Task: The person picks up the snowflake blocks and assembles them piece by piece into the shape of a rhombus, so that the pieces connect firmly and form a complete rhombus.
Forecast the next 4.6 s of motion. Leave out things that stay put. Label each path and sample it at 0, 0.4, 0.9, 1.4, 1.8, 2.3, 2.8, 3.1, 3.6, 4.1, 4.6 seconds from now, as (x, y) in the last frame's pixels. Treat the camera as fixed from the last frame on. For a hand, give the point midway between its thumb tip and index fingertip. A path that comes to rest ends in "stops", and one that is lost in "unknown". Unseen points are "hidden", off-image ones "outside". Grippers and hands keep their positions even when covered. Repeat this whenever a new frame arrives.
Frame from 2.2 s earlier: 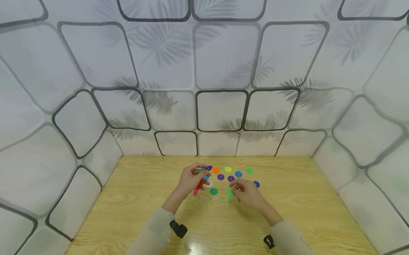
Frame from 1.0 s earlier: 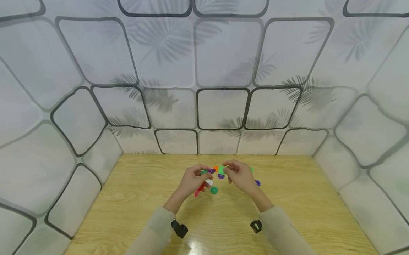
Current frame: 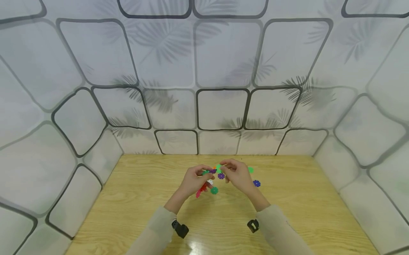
light green snowflake block: (219, 169) (218, 169) (217, 170) (216, 169) (216, 170) (217, 170) (218, 170) (218, 170) (214, 172) (210, 168) (208, 168)
left hand: (214, 172) (213, 172) (211, 173) (211, 173) (211, 173) (212, 173) (213, 174) (213, 174) (215, 171) (210, 167) (208, 167)
right hand: (220, 165) (219, 166) (217, 167) (217, 167) (217, 166) (218, 166) (218, 167) (219, 167) (216, 168) (218, 172) (216, 185)

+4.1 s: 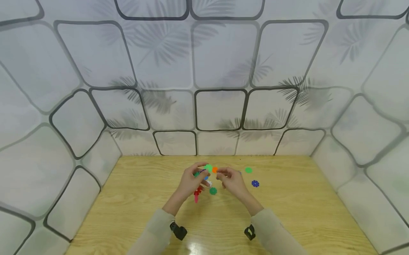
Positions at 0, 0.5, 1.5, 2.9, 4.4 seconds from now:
dark green snowflake block: (213, 191) (213, 191) (213, 190) (215, 172) (215, 168)
right hand: (217, 173) (215, 185) (212, 190) (216, 172) (215, 166)

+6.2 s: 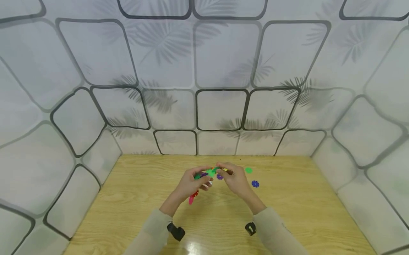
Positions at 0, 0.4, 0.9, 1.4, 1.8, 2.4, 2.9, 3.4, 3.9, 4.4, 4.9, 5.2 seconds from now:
light green snowflake block: (212, 174) (211, 174) (208, 171) stops
purple snowflake block: hidden hidden hidden (229, 179) (229, 179) (230, 177) (230, 178) (231, 178) (229, 177) (223, 169) (220, 166) (218, 165)
right hand: (216, 168) (215, 168) (213, 167) (222, 167) (227, 174) (230, 178) (229, 178) (231, 178) (229, 176) (224, 166) (221, 163) (220, 163)

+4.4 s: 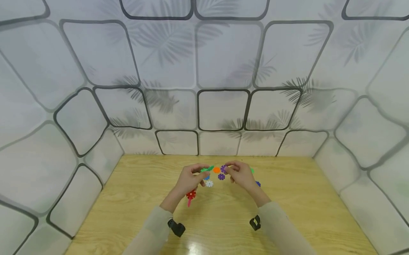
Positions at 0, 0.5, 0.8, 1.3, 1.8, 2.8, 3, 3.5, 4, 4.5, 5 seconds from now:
purple snowflake block: (224, 169) (221, 166) (220, 165) (219, 166) (218, 166) (216, 169) (213, 170) (211, 168) (209, 166) stops
right hand: (225, 166) (222, 163) (221, 163) (219, 164) (218, 163) (217, 166) (215, 167) (219, 165) (238, 166) (250, 170) (258, 179)

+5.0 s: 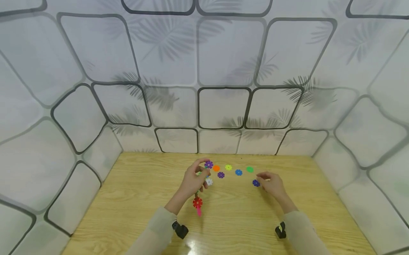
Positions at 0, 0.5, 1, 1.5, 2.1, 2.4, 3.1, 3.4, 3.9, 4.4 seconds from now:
multicolored snowflake block chain: (197, 188) (199, 188) (200, 188) (206, 189) (208, 189) (209, 189) (216, 190) stops
light green snowflake block: (198, 174) (204, 176) (204, 176) (206, 178) (207, 178) (207, 178) (213, 180) stops
dark green snowflake block: hidden hidden (205, 170) (207, 170) (206, 171) (207, 172) (210, 174) stops
dark blue snowflake block: (256, 183) (256, 183) (256, 183) (256, 183) (256, 182) (255, 183) (251, 179) (241, 171) (230, 170) (222, 172)
right hand: (257, 177) (258, 182) (257, 182) (257, 182) (257, 183) (257, 183) (251, 179) (242, 173) (230, 171) (223, 173)

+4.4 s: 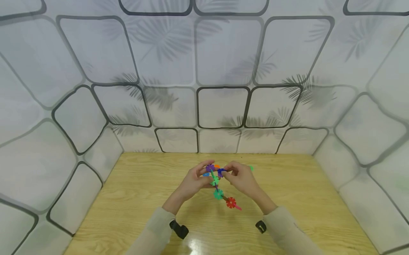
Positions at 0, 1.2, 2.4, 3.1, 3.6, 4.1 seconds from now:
multicolored snowflake block chain: (218, 191) (220, 193) (215, 194) (211, 194) stops
right hand: (223, 173) (220, 174) (215, 175) (236, 168) (242, 171) (241, 172)

